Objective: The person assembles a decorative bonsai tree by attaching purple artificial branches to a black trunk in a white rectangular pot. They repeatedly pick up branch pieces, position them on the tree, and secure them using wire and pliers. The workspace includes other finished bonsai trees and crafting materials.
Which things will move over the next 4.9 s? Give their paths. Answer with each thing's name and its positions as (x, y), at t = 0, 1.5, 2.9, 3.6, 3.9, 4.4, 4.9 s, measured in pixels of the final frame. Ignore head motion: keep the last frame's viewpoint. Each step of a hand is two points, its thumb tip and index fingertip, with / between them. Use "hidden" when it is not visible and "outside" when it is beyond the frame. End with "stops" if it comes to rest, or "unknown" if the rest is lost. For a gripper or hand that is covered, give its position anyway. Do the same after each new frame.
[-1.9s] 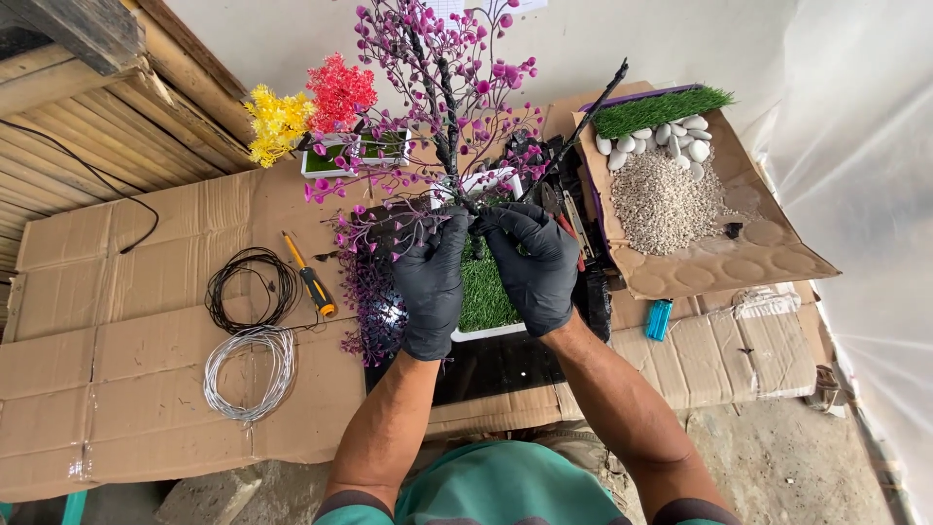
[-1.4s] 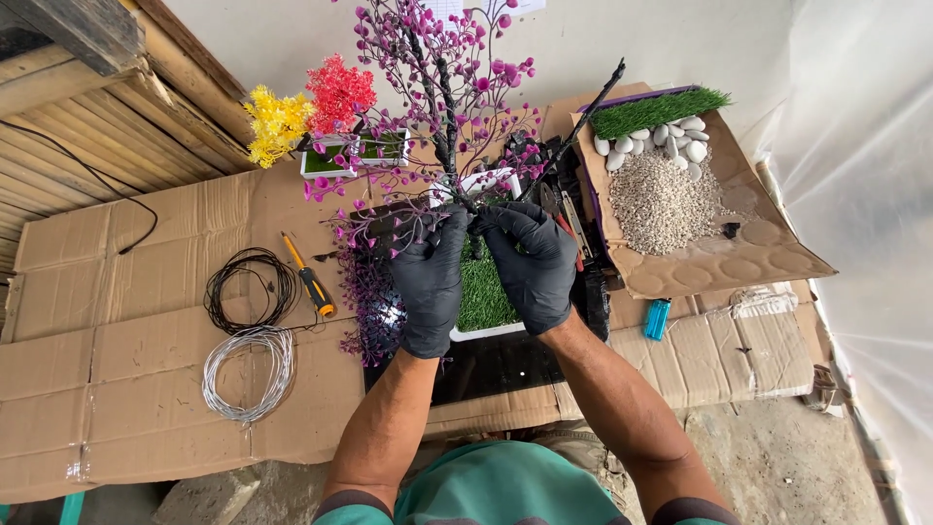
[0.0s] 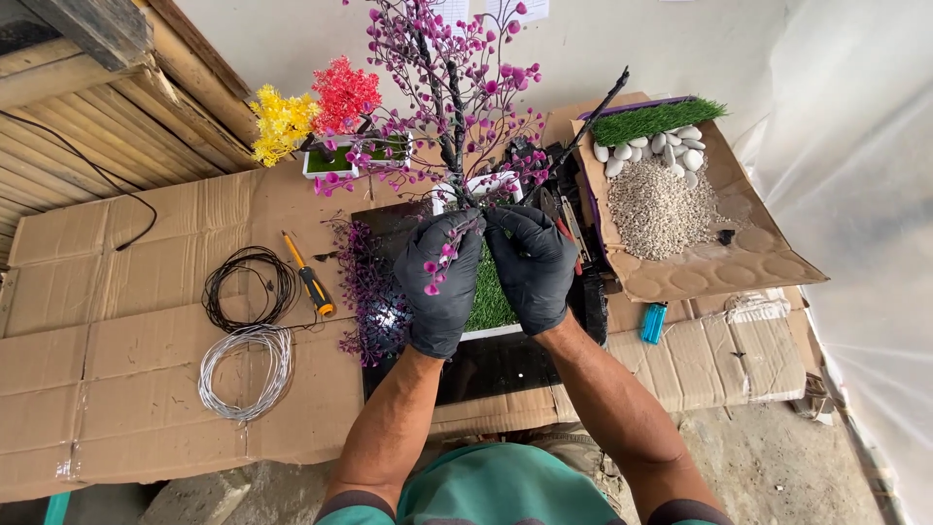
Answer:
purple sprig with magenta buds: (445, 257) (468, 267) stops
left hand: (479, 227)/(453, 212) (459, 229)/(447, 215) (373, 369)/(341, 353) (379, 371)/(358, 351) (381, 368)/(358, 349) (389, 360)/(366, 340) (402, 352)/(373, 334)
right hand: (491, 221)/(493, 212) (506, 242)/(510, 230) (513, 370)/(513, 357) (509, 360)/(515, 347) (510, 359)/(515, 347) (508, 365)/(512, 352) (508, 381)/(509, 368)

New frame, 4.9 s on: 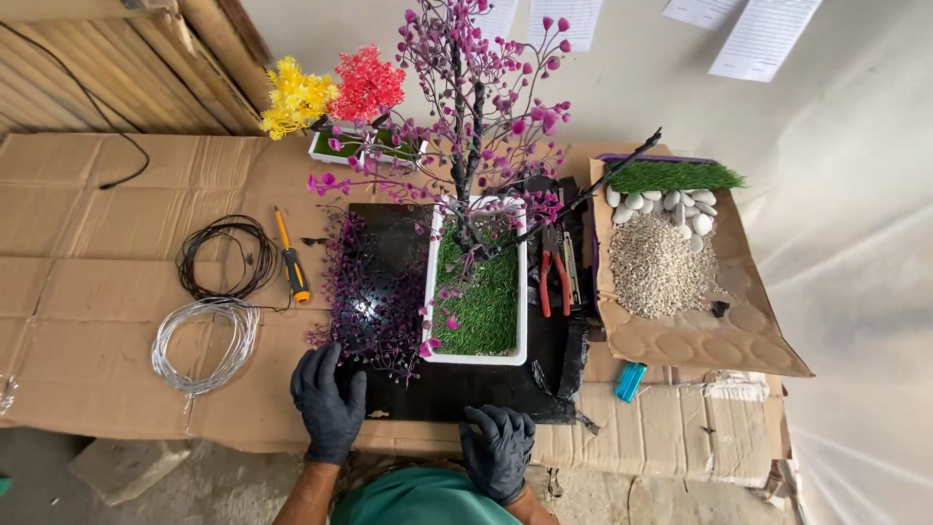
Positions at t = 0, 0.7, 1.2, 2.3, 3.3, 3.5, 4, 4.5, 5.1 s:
purple bonsai tree in white rectangular pot: (477, 273) (477, 273) (477, 273) (476, 273) (469, 273) (467, 276) (470, 277) (466, 276) (463, 221)
purple sprig with magenta buds: (443, 315) (443, 315) (443, 315) (472, 273) (395, 222) (379, 214) (372, 217) (375, 217) (379, 164)
left hand: (362, 372)/(336, 347) (362, 370)/(335, 344) (342, 373)/(315, 351) (418, 363)/(417, 332) (374, 300)/(382, 288) (368, 298)/(378, 288) (371, 303)/(383, 289) (387, 302)/(382, 301) (358, 193)/(364, 210)
right hand: (465, 422)/(469, 410) (466, 425)/(469, 413) (533, 398)/(534, 390) (528, 227)/(538, 227) (531, 267)/(532, 269) (529, 277)/(530, 279) (547, 302)/(554, 293) (554, 195)/(551, 197) (570, 198)/(570, 198)

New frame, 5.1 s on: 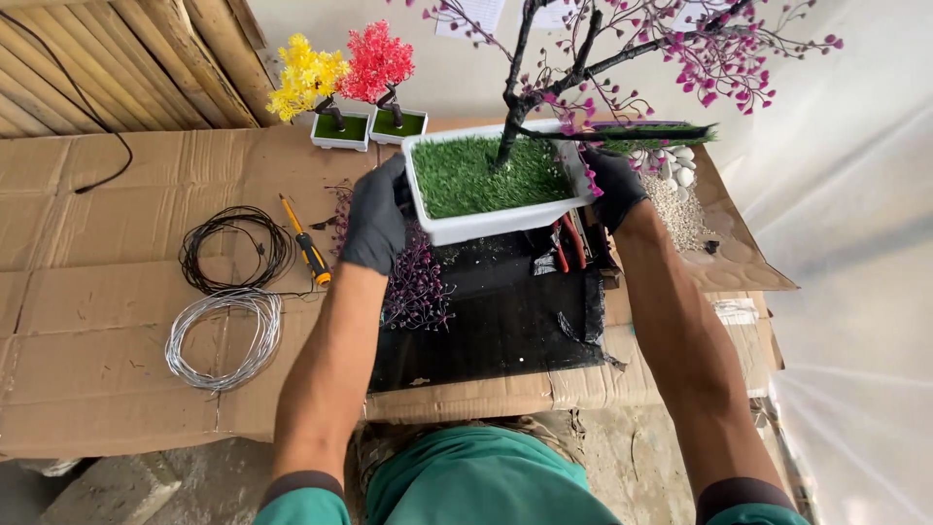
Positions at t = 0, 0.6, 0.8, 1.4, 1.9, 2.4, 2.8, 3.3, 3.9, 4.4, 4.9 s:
purple bonsai tree in white rectangular pot: (499, 172) (501, 181) (484, 185) (474, 198) (483, 191) stops
purple sprig with magenta buds: (440, 113) (432, 68) (417, 79) (426, 83) (446, 73) stops
left hand: (407, 147)/(411, 166) (423, 147)/(429, 165) (405, 151)/(414, 170) (392, 159)/(401, 177) (397, 179)/(395, 181) (482, 278)/(486, 271) (466, 301)/(471, 293) (378, 328)/(374, 313) (362, 318)/(332, 300) unknown
right hand: (581, 151)/(578, 153) (563, 146)/(563, 153) (558, 157)/(559, 166) (531, 197)/(541, 184) (566, 219)/(569, 216) (561, 227)/(563, 229) (586, 225)/(588, 230) (581, 245)/(588, 224) (586, 340)/(587, 335) (574, 333)/(579, 322) (586, 338)/(590, 327)

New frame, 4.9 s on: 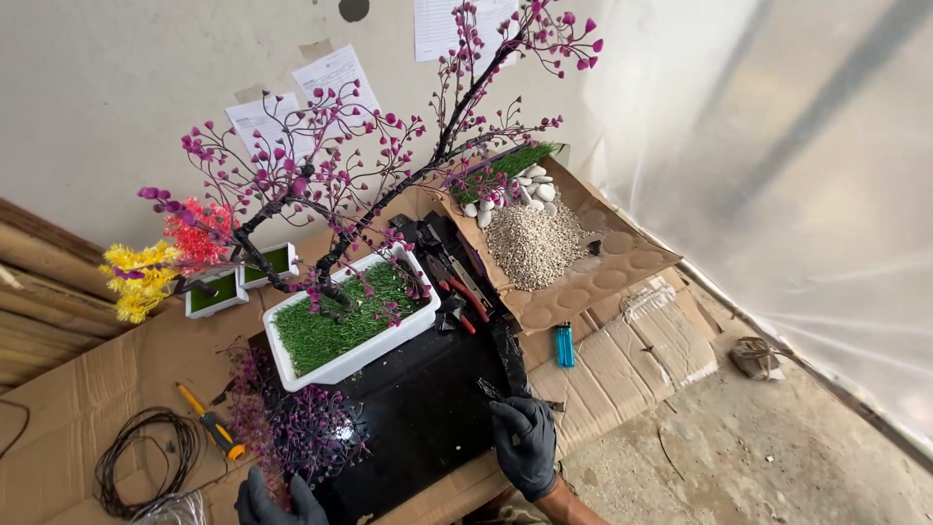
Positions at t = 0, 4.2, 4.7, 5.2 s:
right hand: (499, 413)/(494, 404) (481, 409)/(481, 396) stops

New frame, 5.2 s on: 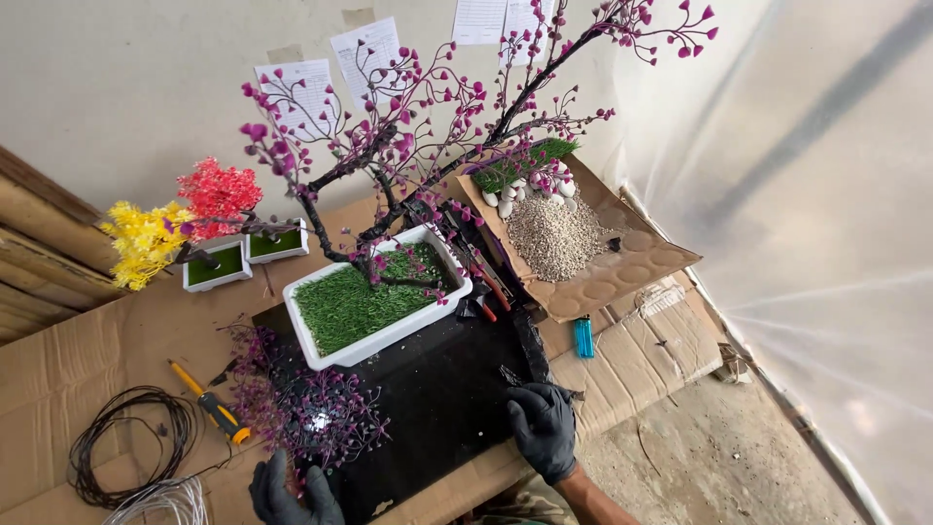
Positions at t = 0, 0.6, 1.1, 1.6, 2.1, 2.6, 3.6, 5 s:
left hand: (316, 465)/(279, 457) (320, 466)/(260, 459) (309, 473)/(252, 469) (313, 465)/(276, 458) (331, 454)/(307, 447) (327, 453)/(318, 460) (339, 445)/(327, 447) (353, 470)/(353, 453)
right hand: (512, 401)/(510, 394) (494, 417)/(494, 380) (413, 427)/(415, 380) (382, 430)/(377, 399) (368, 445)/(384, 427) (392, 436)/(399, 429) (395, 445)/(375, 421) (379, 439)/(359, 427)

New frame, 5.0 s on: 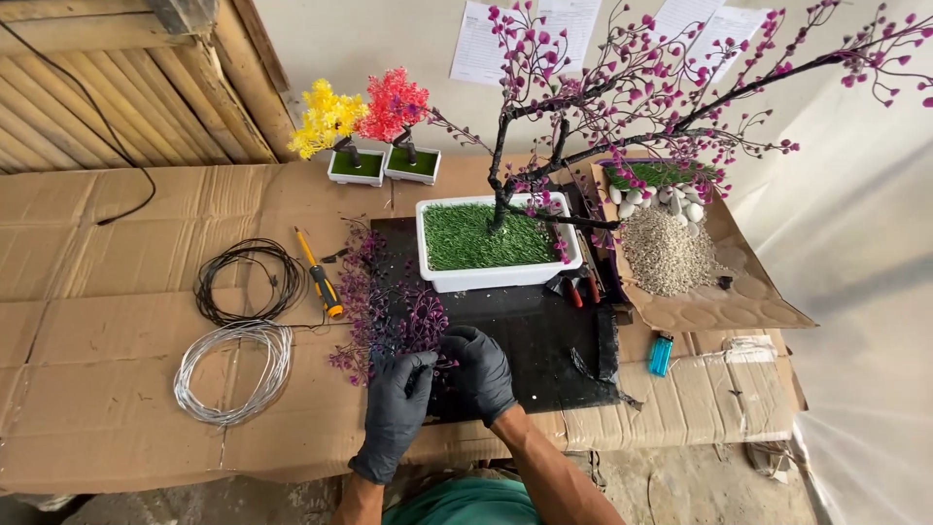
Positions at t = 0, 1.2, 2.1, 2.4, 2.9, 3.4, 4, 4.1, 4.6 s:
small purple sprig: (442, 365) (464, 398) stops
small purple sprig: hidden (516, 314) (519, 320) (509, 319) (502, 329) stops
tangled bunch of purple sprigs: (411, 330) (417, 316) (445, 333) (415, 322) (380, 319) (382, 323) (371, 323) (362, 325) (399, 316)
small purple sprig: hidden hidden hidden hidden hidden (416, 307) (415, 291) (417, 296) (467, 325)
left hand: (428, 370)/(433, 357) (423, 320)/(415, 314) (431, 348)/(432, 341) (419, 332)/(409, 318) (361, 336)/(354, 327) (349, 334)/(343, 323) (329, 346)/(326, 334) (317, 349)/(313, 338) (372, 326)/(370, 316)
right hand: (450, 358)/(439, 340) (503, 313)/(502, 322) (517, 315)/(522, 321) (501, 328)/(503, 330) (499, 353)/(503, 342) (414, 332)/(430, 334) (413, 315)/(422, 319) (423, 318)/(429, 323) (477, 359)/(474, 363)

